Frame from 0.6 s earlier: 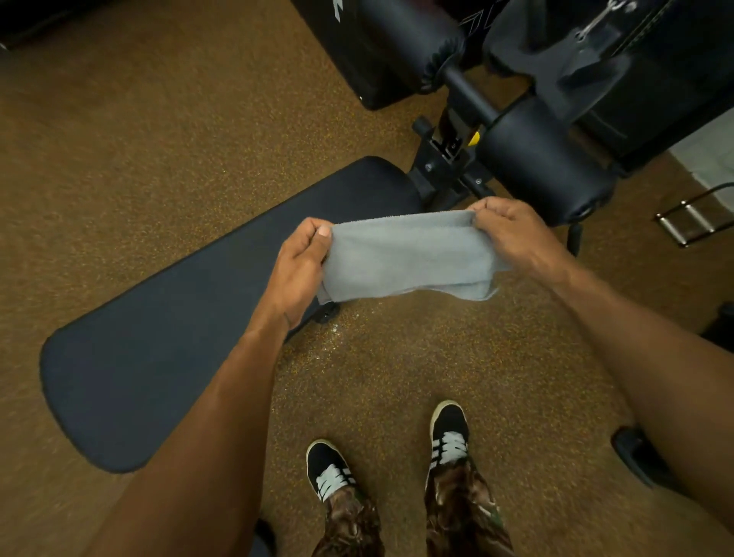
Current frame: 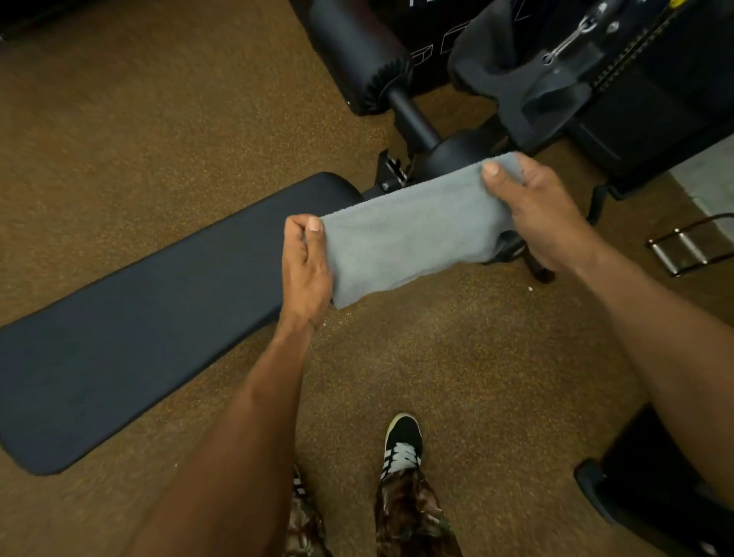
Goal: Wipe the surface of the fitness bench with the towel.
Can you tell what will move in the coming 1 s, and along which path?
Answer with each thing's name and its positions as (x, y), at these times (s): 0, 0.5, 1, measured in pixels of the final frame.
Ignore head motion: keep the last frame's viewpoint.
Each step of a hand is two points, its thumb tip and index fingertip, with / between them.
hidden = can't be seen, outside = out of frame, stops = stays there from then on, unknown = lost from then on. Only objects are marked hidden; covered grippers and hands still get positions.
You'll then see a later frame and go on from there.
grey folded towel: (417, 230) (495, 181) (479, 183)
left hand: (314, 221)/(324, 234) (407, 199)/(404, 210) (474, 202)/(439, 173)
right hand: (487, 164)/(474, 170) (545, 94)/(538, 96) (499, 168)/(493, 133)

